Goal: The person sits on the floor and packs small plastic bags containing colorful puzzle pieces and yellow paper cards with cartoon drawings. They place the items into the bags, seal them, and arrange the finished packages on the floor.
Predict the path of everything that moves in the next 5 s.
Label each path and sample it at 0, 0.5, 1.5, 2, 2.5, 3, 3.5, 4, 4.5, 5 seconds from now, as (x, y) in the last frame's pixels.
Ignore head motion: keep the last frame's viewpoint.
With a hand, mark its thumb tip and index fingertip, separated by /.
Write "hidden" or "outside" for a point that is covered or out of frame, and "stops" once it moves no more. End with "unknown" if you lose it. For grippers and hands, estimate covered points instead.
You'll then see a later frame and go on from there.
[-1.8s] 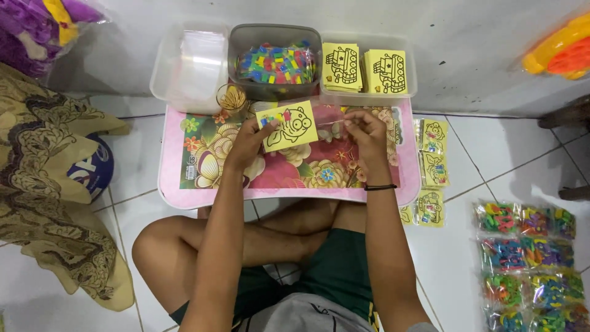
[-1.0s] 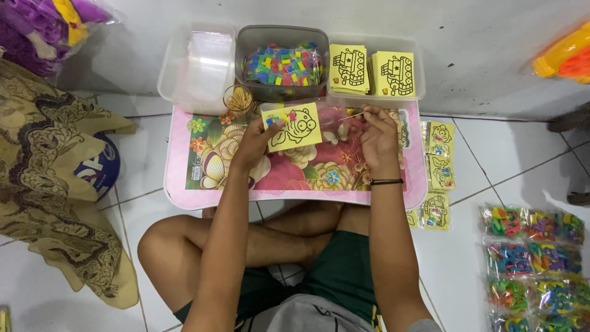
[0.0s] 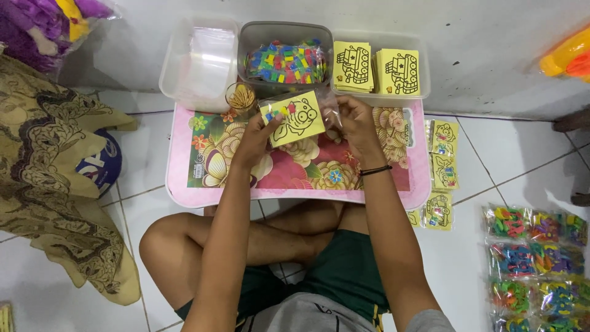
clear bag with yellow fish card and colorful pieces: (293, 118) (289, 111) (299, 122) (294, 116) (294, 120) (297, 125) (297, 127) (303, 134) (304, 141) (306, 141)
left hand: (279, 115)/(284, 118) (273, 108)/(277, 114) (291, 119)/(294, 117) (289, 119)/(288, 106) (291, 123)/(288, 103) (289, 128)/(290, 107) (296, 140)/(293, 107) (290, 125)/(299, 123) (289, 128)/(299, 126) (294, 129)/(294, 98)
right hand: (328, 110)/(331, 105) (328, 121)/(325, 120) (328, 119)/(323, 116) (315, 129)/(315, 125) (316, 126)/(315, 123) (312, 136)/(314, 136) (310, 137)/(315, 134) (328, 118)/(324, 121) (316, 129)/(318, 112) (322, 122)/(324, 109)

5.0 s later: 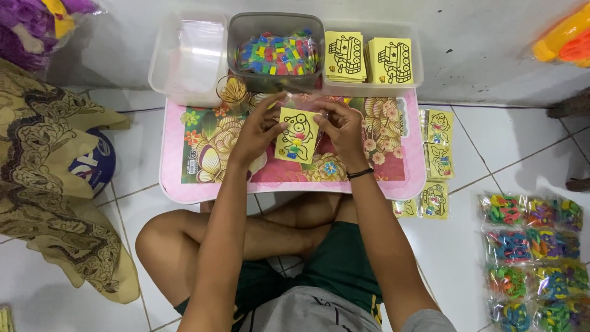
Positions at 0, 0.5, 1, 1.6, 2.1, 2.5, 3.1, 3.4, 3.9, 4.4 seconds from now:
clear bag with yellow fish card and colorful pieces: (298, 136) (299, 138) (296, 136) (300, 133) (307, 129) stops
left hand: (286, 124)/(284, 93) (281, 117)/(285, 111) (279, 112)/(283, 111) (285, 122)/(284, 127) (287, 128)/(289, 135) (286, 128)/(287, 133) (287, 130)/(288, 137) (287, 132)/(287, 138) (289, 132)/(289, 139) (272, 110)/(282, 113)
right hand: (313, 116)/(315, 102) (308, 119)/(312, 115) (314, 115)/(315, 117) (319, 110)/(319, 115) (326, 102)/(323, 111) (325, 101)/(322, 115) (325, 101)/(325, 119) (324, 100)/(325, 117) (326, 101)/(329, 119) (326, 102)/(330, 122)

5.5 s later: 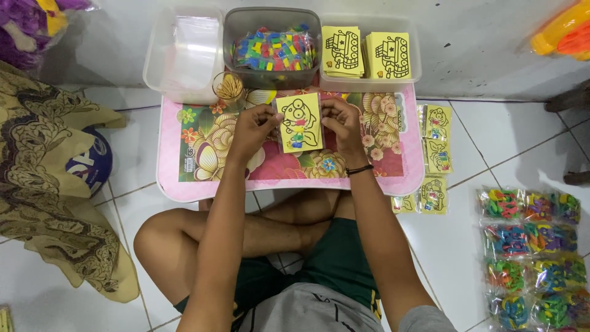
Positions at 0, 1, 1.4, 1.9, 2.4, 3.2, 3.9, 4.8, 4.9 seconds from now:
clear bag with yellow fish card and colorful pieces: (300, 123) (298, 123) (299, 124) (313, 122) (435, 142) (427, 197) (423, 190) (437, 200) (437, 200)
right hand: (320, 118)/(316, 107) (320, 106)/(319, 98) (316, 110)/(323, 92) (326, 106)/(326, 102) (454, 129)/(454, 124) (443, 198)/(443, 191) (412, 191)/(422, 185) (429, 174)/(441, 163) (430, 159)/(437, 149)

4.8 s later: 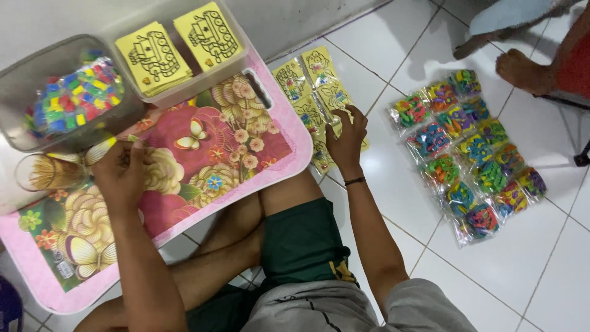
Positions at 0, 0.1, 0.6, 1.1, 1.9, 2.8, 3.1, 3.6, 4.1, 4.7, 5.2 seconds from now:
clear plastic bag: hidden hidden hidden hidden outside (150, 167) (158, 160) stops
left hand: (137, 144)/(143, 150) (137, 142)/(149, 155) (127, 147)/(132, 154) (140, 147)/(131, 147) (151, 150)/(146, 151) (118, 139)/(125, 142) (152, 163)/(153, 158) (141, 151)/(144, 152) (152, 154)/(158, 151) (155, 155)/(153, 155) (146, 152)/(145, 155)
right hand: (328, 128)/(332, 113) (315, 117)/(316, 105) (163, 122)/(148, 111) outside (13, 159)/(1, 158) (154, 130)/(160, 137) (164, 110)/(161, 127) (162, 132)/(162, 126) (165, 136)/(168, 135) (161, 134)/(170, 130) (169, 104)/(178, 116)

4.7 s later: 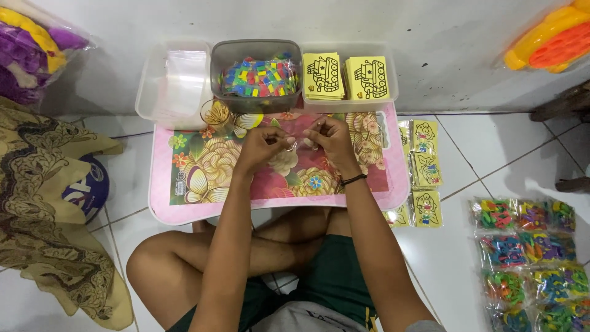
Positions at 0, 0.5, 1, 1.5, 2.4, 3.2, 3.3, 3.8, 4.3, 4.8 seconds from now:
clear plastic bag: (291, 148) (291, 144) (290, 147) (295, 145) (288, 144) (283, 153) (283, 152) (282, 150) (282, 148) (278, 155)
yellow card with tank drawing: (322, 75) (322, 75) (322, 75) (324, 78) (341, 94) (322, 119) (319, 122) (324, 121) (321, 125) (316, 135)
right hand: (303, 131)/(309, 131) (321, 114)/(319, 124) (342, 104)/(342, 102) (329, 101)/(325, 81) (374, 86)/(365, 86) (347, 110)/(341, 111) (347, 111)/(340, 114) (352, 110)/(344, 114) (344, 111)/(337, 116) (318, 135)/(326, 124)

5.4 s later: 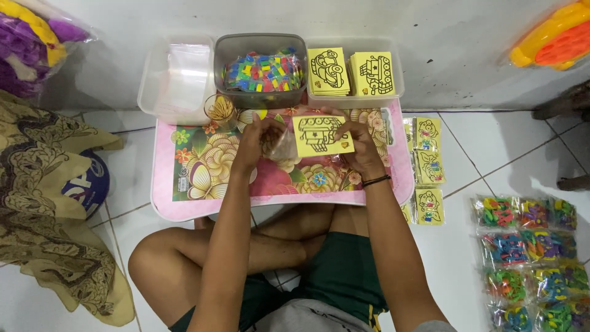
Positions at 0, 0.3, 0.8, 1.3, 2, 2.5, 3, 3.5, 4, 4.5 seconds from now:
clear plastic bag: (289, 138) (285, 128) (294, 125) (299, 125) (304, 126) (302, 126) (293, 118) (288, 124) (284, 119) (285, 121)
yellow card with tank drawing: (324, 136) (326, 129) (317, 124) (302, 125) (297, 125) (292, 125) (282, 118) (280, 123) (275, 119) (274, 120)
small packet of colorful pieces: hidden hidden hidden hidden hidden hidden hidden hidden (255, 79) (320, 66)
left hand: (254, 113)/(286, 128) (248, 115)/(275, 121) (278, 124)/(284, 133) (285, 135)/(281, 139) (290, 142)/(289, 137) (276, 122)/(285, 123) (264, 116)/(272, 118) (259, 114)/(270, 121) (251, 110)/(253, 116) (252, 111)/(257, 117)
right hand: (337, 140)/(336, 140) (348, 134)/(332, 127) (327, 125)/(335, 115) (330, 123)/(331, 116) (322, 131)/(327, 117) (333, 124)/(330, 122) (366, 109)/(363, 105) (270, 73)/(258, 60) (261, 76)/(254, 77) (319, 70)/(326, 53)

